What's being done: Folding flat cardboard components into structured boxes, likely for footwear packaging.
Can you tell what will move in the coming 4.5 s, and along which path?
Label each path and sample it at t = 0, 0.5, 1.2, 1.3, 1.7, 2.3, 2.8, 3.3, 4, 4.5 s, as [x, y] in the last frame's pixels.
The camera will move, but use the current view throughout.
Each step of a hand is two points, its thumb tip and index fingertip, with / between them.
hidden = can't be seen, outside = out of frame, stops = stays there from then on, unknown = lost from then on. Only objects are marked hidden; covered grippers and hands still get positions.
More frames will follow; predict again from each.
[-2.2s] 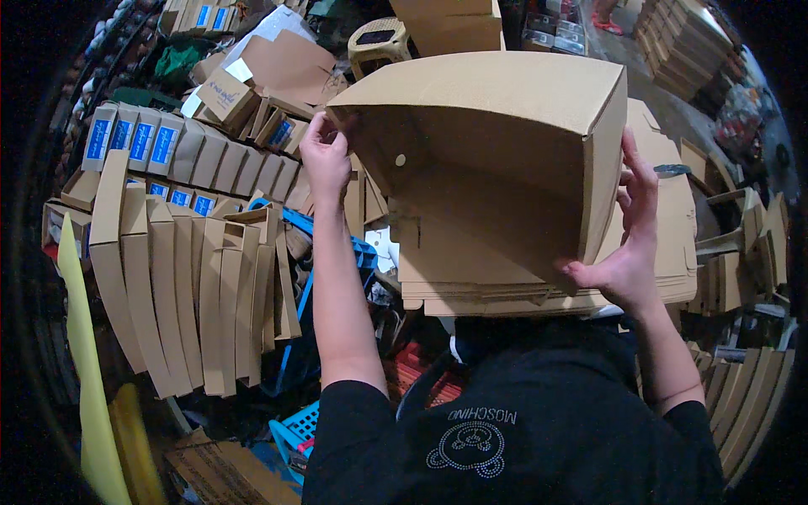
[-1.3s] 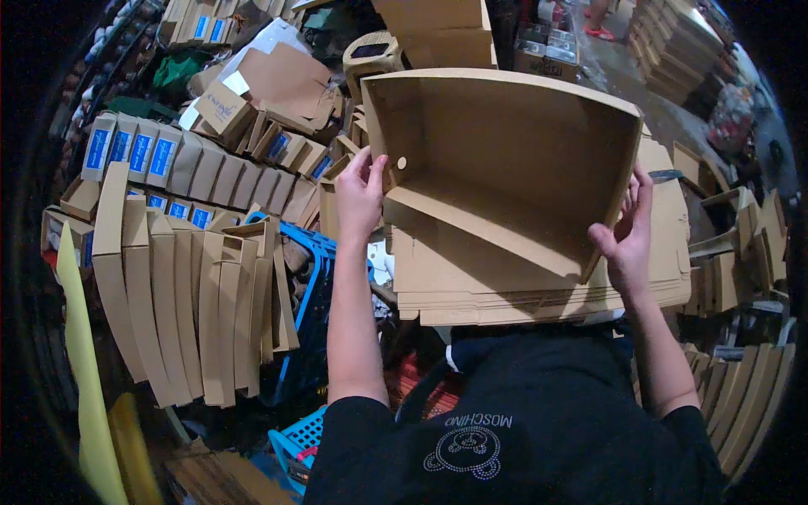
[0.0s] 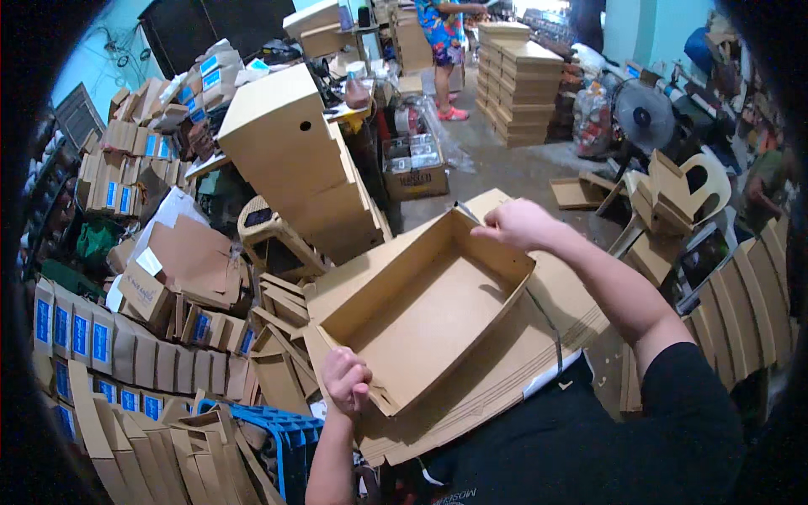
brown cardboard shoebox base with finger hole: [427, 309] [437, 300] [411, 313] [411, 315] [420, 321] [389, 339] [386, 343] [399, 331] [405, 325] [424, 330]
brown cardboard shoebox lid: [670, 192] [670, 192] [670, 192] [670, 192] [670, 192] [668, 183] [671, 170] [677, 175] [667, 129] [469, 184]
left hand: [363, 384]/[361, 381] [388, 365]/[372, 329] [394, 368]/[376, 326] [395, 368]/[377, 327] [344, 359]/[346, 335] [285, 348]/[259, 320] [286, 361]/[263, 330] [307, 353]/[286, 323] [307, 349]/[276, 317] [331, 314]/[317, 292]
right hand: [476, 229]/[495, 229] [453, 234]/[449, 183] [436, 261]/[426, 202] [434, 260]/[427, 202] [561, 180]/[558, 180] [669, 204]/[668, 190] [675, 185]/[676, 184] [678, 189]/[674, 185] [671, 138]/[670, 125] [612, 146]/[592, 152]

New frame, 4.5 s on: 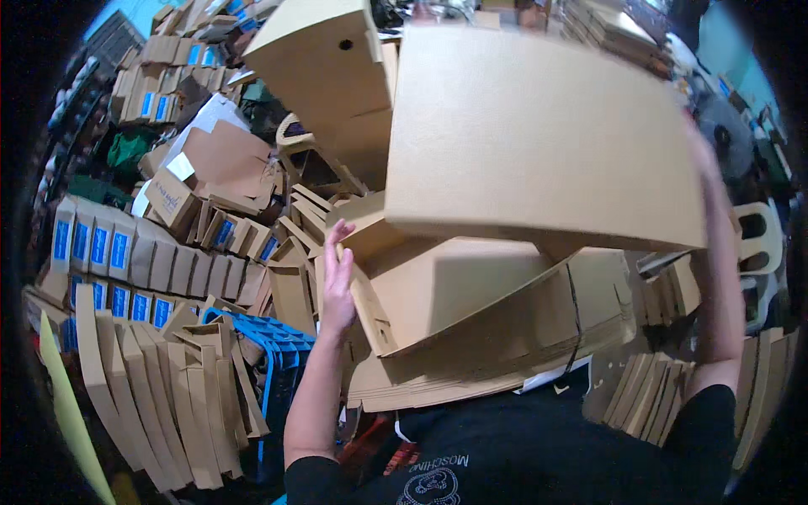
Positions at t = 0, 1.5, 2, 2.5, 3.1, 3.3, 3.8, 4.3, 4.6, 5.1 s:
brown cardboard shoebox base with finger hole: [442, 284] [473, 341] [472, 336] [243, 88] [285, 23] [316, 19] [294, 32] hidden hidden hidden
brown cardboard shoebox lid: [537, 139] [456, 243] [452, 254] [180, 53] [264, 0] outside outside hidden hidden hidden
die-cut brown cardboard box blank: [511, 341] [511, 341] [511, 341] [511, 341] [511, 341] [511, 341] [511, 341] [465, 297] [440, 296] [441, 293]
left hand: [350, 249]/[344, 222] [353, 248]/[332, 218] [350, 277]/[373, 268] [115, 151]/[134, 113] [199, 41]/[206, 45] [226, 46]/[231, 55] [238, 57]/[233, 59] [373, 269]/[342, 243] [370, 270]/[330, 256] [355, 278]/[336, 278]
right hand: [699, 154]/[677, 151] [527, 178]/[527, 151] [553, 224]/[538, 217] [577, 203]/[538, 146] [574, 251]/[536, 226] [580, 273]/[545, 243] [590, 281]/[571, 251] [590, 278]/[616, 238] [589, 271]/[611, 227] [593, 277]/[618, 239]

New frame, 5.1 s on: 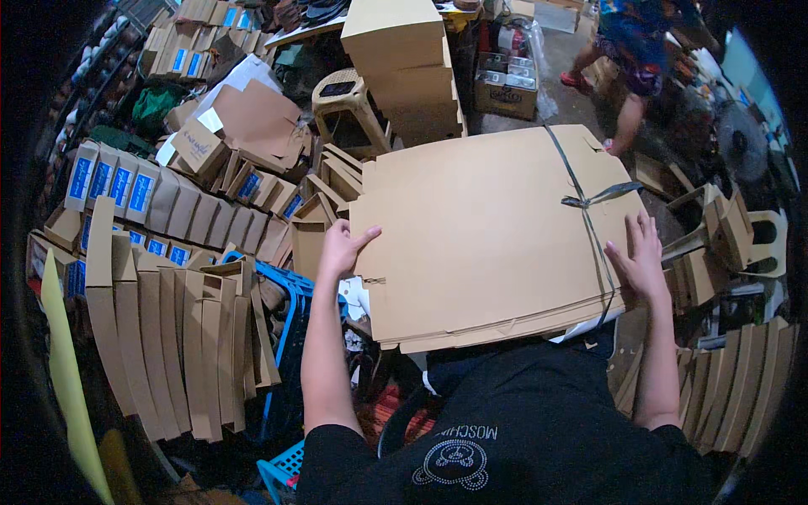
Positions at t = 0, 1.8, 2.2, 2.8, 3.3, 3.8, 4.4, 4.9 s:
die-cut brown cardboard box blank: [486, 234] [412, 249] [381, 245] outside [483, 108] [448, 117] [426, 155] [461, 85]
left hand: [380, 229]/[356, 230] [191, 229]/[190, 163] [153, 252]/[154, 210] [212, 184]/[188, 176] [339, 182]/[341, 177] [393, 201]/[393, 178] [372, 215]/[363, 189] [341, 329]/[284, 225]
right hand: [612, 245]/[634, 212] [545, 295]/[544, 239] [535, 261]/[520, 237] [712, 71]/[711, 61] [660, 101]/[661, 96] [624, 65]/[629, 49] [580, 193]/[547, 169] [565, 3]/outside

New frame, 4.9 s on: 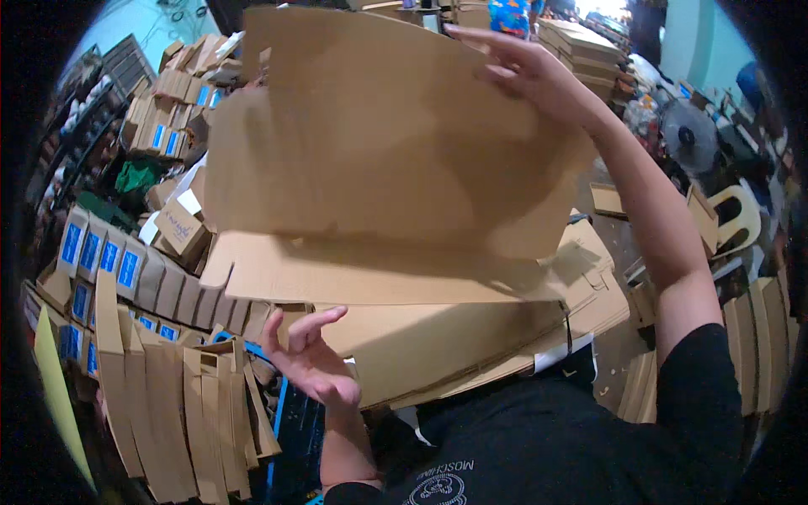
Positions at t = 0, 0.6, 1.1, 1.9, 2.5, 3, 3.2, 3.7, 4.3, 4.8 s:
die-cut brown cardboard box blank: [398, 177] [466, 245] [515, 292] [484, 132] [408, 337] [426, 298] [426, 293] [425, 302] [428, 298] [447, 288]
left hand: [328, 389]/[268, 307] [307, 302]/[262, 276] [410, 336]/[378, 288] [334, 294]/[318, 263] [268, 332]/[275, 328] [376, 315]/[347, 307] [395, 310]/[368, 309] [381, 306]/[358, 317] [424, 317]/[396, 318] [431, 336]/[426, 327]
right hand: [485, 71]/[459, 35] [439, 103]/[440, 100] [531, 279]/[518, 236] [617, 126]/[603, 122] [545, 347]/[525, 302] [514, 296]/[515, 278] [495, 308]/[498, 293] [497, 315]/[498, 301] [490, 320]/[490, 305] [511, 307]/[505, 288]

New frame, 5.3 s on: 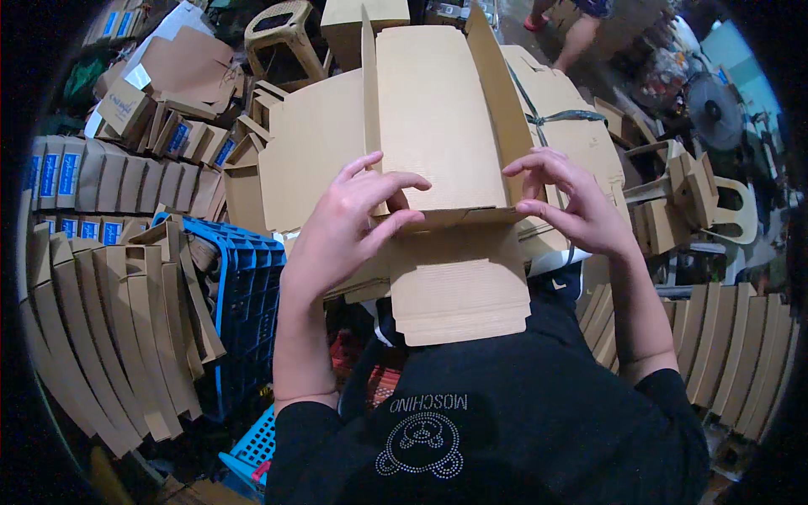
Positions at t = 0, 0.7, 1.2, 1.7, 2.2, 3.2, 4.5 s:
die-cut brown cardboard box blank: [439, 158] [439, 155] [440, 157] [443, 151] [471, 144] [510, 146] [461, 107]
left hand: [413, 209]/[423, 183] [410, 231]/[432, 197] [415, 237]/[432, 198] [397, 231]/[424, 181] [422, 248]/[441, 195] [349, 162]/[306, 101] [234, 153]/[253, 117]
right hand: [523, 203]/[513, 172] [519, 220]/[505, 172] [524, 228]/[487, 167] [529, 209]/[531, 209] [559, 195]/[576, 186] [575, 204]/[581, 197] [501, 220]/[430, 211]

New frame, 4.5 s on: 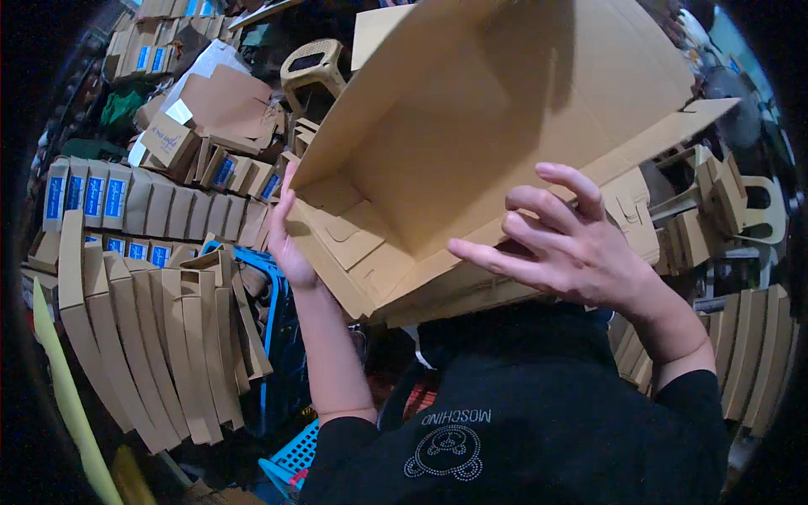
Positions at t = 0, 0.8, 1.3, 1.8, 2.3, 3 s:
die-cut brown cardboard box blank: [486, 145] [405, 170] [441, 172] [463, 210] [473, 183] [480, 199]
left hand: [285, 195]/[300, 161] [266, 193]/[249, 169] [269, 164]/[271, 163] [281, 144]/[255, 138] [264, 144]/[282, 122] [278, 141]/[270, 141]
right hand: [525, 250]/[460, 246] [695, 175]/[697, 105] [630, 143]/[637, 104] [603, 285]/[581, 247] [686, 172]/[653, 152] [683, 195]/[652, 180]

